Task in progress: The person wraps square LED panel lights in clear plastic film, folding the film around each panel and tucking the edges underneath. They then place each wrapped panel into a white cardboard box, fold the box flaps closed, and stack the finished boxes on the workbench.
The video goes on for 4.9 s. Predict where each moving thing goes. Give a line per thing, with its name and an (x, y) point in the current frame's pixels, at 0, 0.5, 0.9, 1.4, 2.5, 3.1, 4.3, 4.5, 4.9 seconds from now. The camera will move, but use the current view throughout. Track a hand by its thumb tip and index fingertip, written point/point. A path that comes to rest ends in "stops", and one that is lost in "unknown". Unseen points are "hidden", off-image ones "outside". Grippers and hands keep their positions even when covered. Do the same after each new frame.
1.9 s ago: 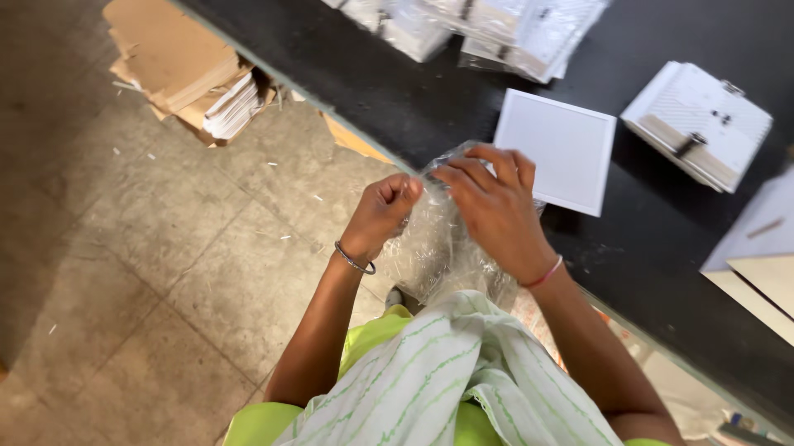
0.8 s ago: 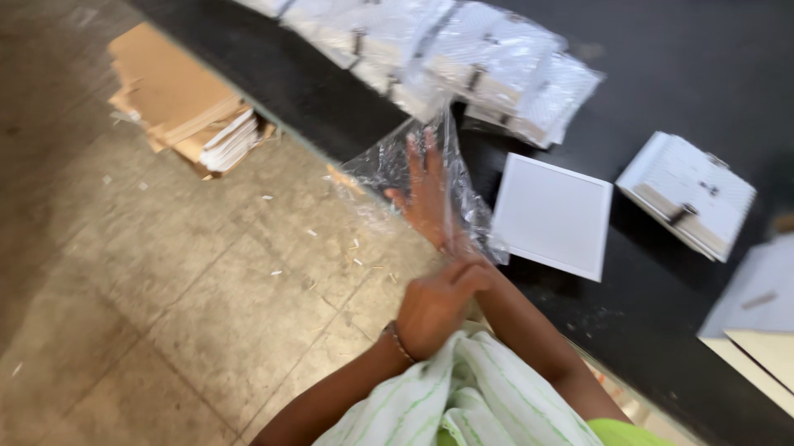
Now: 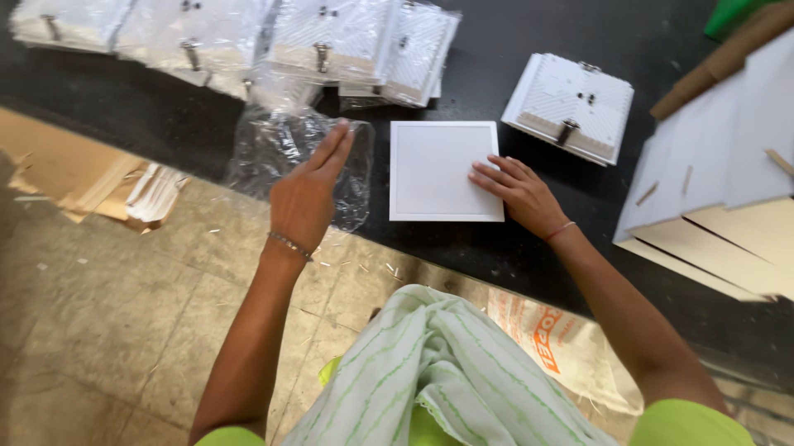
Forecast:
white square LED panel: (445, 171) (439, 174) (473, 198) (474, 207) (488, 227) (483, 205) (409, 173) (405, 174) (398, 161)
clear plastic bag: (300, 164) (270, 168) (310, 179) (341, 186) (356, 188) (432, 180) (423, 145) (423, 152) (413, 153)
left hand: (313, 180)/(350, 132) (303, 175)/(325, 122) (368, 189)/(385, 139) (402, 231)/(415, 173) (428, 206)/(432, 145) (516, 236)/(547, 180) (392, 147)/(387, 142) (401, 143)/(397, 147) (421, 117)/(417, 109)
right hand: (503, 189)/(474, 172) (492, 163)/(481, 167) (526, 147)/(516, 152) (534, 176)/(522, 179) (552, 199)/(541, 197) (543, 204)/(537, 201) (491, 143)/(479, 145) (461, 143)/(448, 148) (437, 161)/(435, 156)

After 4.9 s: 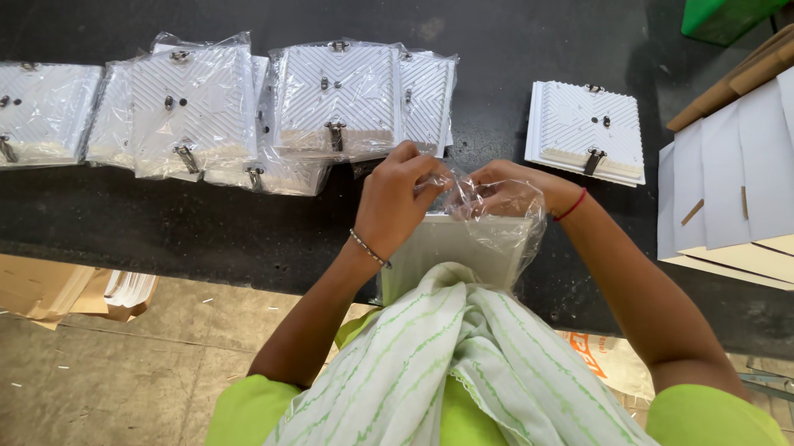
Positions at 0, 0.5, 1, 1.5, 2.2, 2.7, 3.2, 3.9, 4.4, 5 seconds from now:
white square LED panel: (454, 250) (465, 256) (461, 254) (461, 255) (450, 255) (472, 215) (331, 74) (308, 98) stops
clear plastic bag: (465, 235) (477, 245) (470, 246) (463, 249) (449, 249) (471, 213) (331, 74) (308, 98) stops
left hand: (447, 182)/(440, 174) (455, 212)/(463, 208) (525, 242)/(534, 186) (467, 209)/(473, 205) (439, 223)/(430, 225) (379, 198)/(384, 198) (333, 242)/(340, 240) (424, 255)/(429, 257) (546, 297)/(547, 299) (604, 349)/(601, 350)
right hand: (465, 218)/(455, 208) (470, 202)/(460, 204) (488, 211)/(472, 189) (468, 203)/(453, 209) (458, 218)/(452, 220) (517, 172)/(513, 163) (396, 65)/(394, 63) (504, 243)/(492, 243) (792, 323)/(779, 316) outside

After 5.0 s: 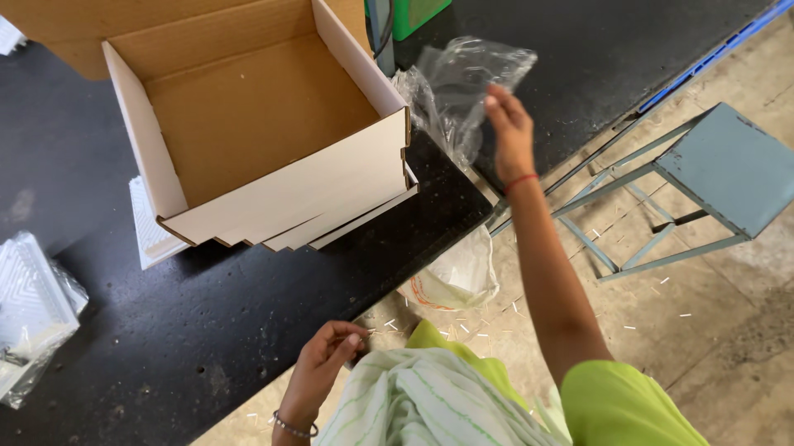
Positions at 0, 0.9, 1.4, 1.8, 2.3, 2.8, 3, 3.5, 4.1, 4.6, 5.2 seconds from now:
white square LED panel: (150, 227) (150, 227) (150, 227) (150, 227) (150, 227) (150, 227) (150, 227) (150, 227) (191, 190) (164, 217) (234, 304)
clear plastic bag: (478, 81) (357, 290) outside outside (146, 387) (184, 345) (160, 375) (162, 371) (164, 359) (113, 397) (92, 419)
left hand: (354, 337)/(362, 334) (327, 304)/(325, 303) (129, 418)/outside outside (275, 401)/(273, 382) (142, 393)/(140, 401) (117, 431)/(110, 445) (212, 354)/(148, 363) (270, 333)/(234, 307) (191, 365)/(191, 361) (174, 384)/(146, 342)
right hand: (491, 102)/(490, 89) (414, 265)/(404, 254) (141, 387)/(110, 405) (175, 347)/(136, 362) (175, 351)/(139, 324) (170, 355)/(121, 303) (226, 360)/(176, 309) (253, 235)/(240, 236) (249, 226)/(219, 207) (225, 242)/(198, 221) (258, 235)/(264, 246)

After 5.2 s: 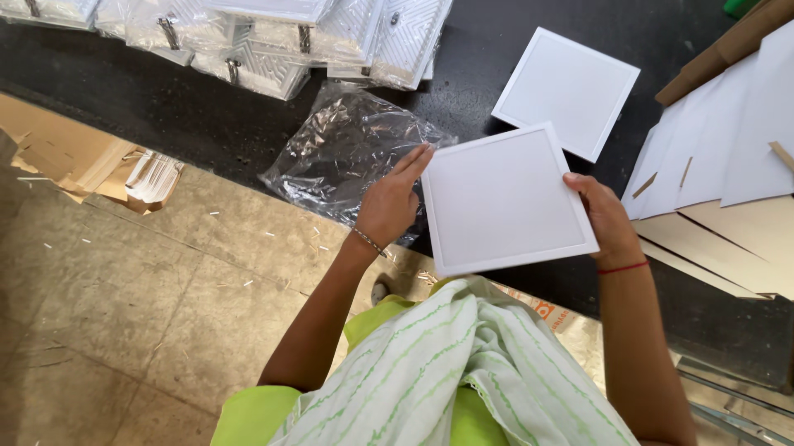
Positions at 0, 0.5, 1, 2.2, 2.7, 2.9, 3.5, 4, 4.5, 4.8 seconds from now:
white square LED panel: (506, 199) (480, 202) (464, 178) (453, 179) (464, 196) (468, 212) (455, 209) (456, 194) (462, 203) (467, 204)
clear plastic bag: (354, 155) (371, 173) (481, 184) (479, 183) (490, 174) (480, 187) (463, 183) (465, 178) (470, 192) (473, 194)
left hand: (406, 194)/(428, 150) (445, 211)/(462, 157) (528, 270)/(561, 208) (514, 159)/(510, 112) (482, 115)/(464, 112) (445, 141)/(431, 148) (425, 140)/(417, 128) (448, 123)/(440, 111) (467, 174)/(474, 134) (461, 178)/(456, 145)
right hand: (572, 175)/(552, 182) (542, 201)/(530, 196) (504, 216)/(509, 198) (503, 192)/(496, 174) (489, 179)/(475, 160) (488, 175)/(477, 159) (486, 165)/(468, 165) (471, 174)/(468, 169) (476, 163)/(466, 163) (474, 165)/(466, 166)

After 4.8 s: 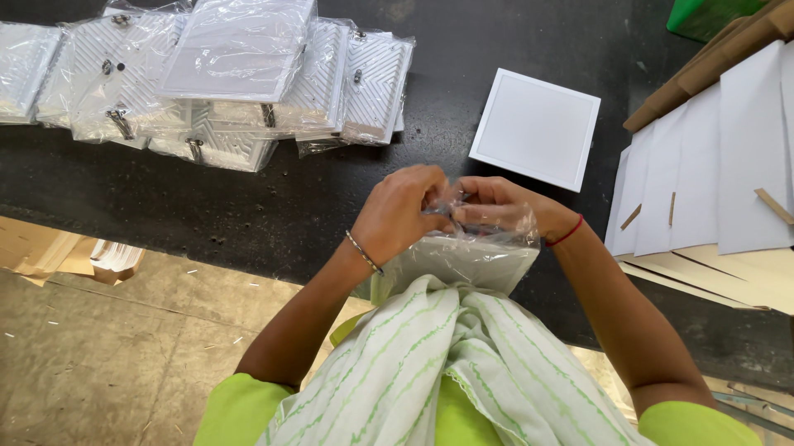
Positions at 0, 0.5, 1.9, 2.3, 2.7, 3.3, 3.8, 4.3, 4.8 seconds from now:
white square LED panel: (459, 260) (471, 259) (448, 246) (296, 22) (252, 27) (239, 49) stops
clear plastic bag: (463, 248) (479, 244) (446, 239) (296, 22) (252, 27) (239, 49) stops
clear plastic bag: hidden hidden hidden hidden hidden hidden hidden outside (792, 408)
left hand: (448, 228)/(438, 198) (470, 251)/(461, 231) (411, 208)/(399, 159) (234, 241)/(214, 221) (213, 285)/(209, 271) (388, 299)/(398, 280) (492, 341)/(517, 325) (534, 376)/(545, 354) (685, 399)/(717, 325)
right hand: (458, 213)/(450, 212) (459, 207)/(452, 206) (468, 214)/(466, 198) (347, 61)/(346, 36) (264, 58)/(249, 52) (416, 296)/(416, 287) (729, 327)/(730, 318) outside outside

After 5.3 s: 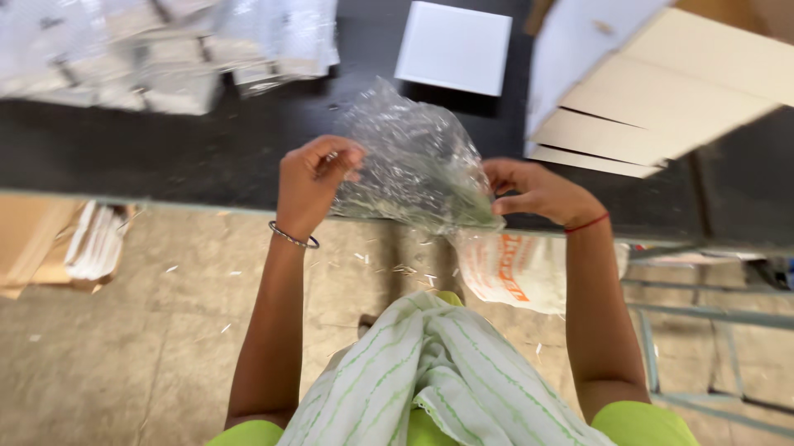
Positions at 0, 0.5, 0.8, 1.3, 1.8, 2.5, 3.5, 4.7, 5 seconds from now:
white square LED panel: (454, 47) (454, 47) (454, 47) (454, 47) (454, 47) (454, 47) (454, 47) (427, 102) (418, 74)
clear plastic bag: (409, 161) (304, 165) (266, 150) (292, 112) (336, 125) (341, 150) (297, 147) (264, 145) (263, 141)
left hand: (355, 153)/(359, 151) (238, 172)/(239, 164) (172, 148)/(169, 148) (357, 135)/(333, 142) (359, 125)/(354, 123) (290, 164)/(260, 163) (369, 200)/(357, 155) (310, 174)/(305, 155) (317, 162)/(314, 145)
right hand: (492, 209)/(469, 175) (361, 194)/(337, 195) (358, 128)/(354, 129) (352, 136)/(361, 108) (425, 151)/(430, 134) (323, 158)/(313, 93) (446, 107)/(449, 83) (423, 179)/(414, 140) (430, 119)/(423, 100)

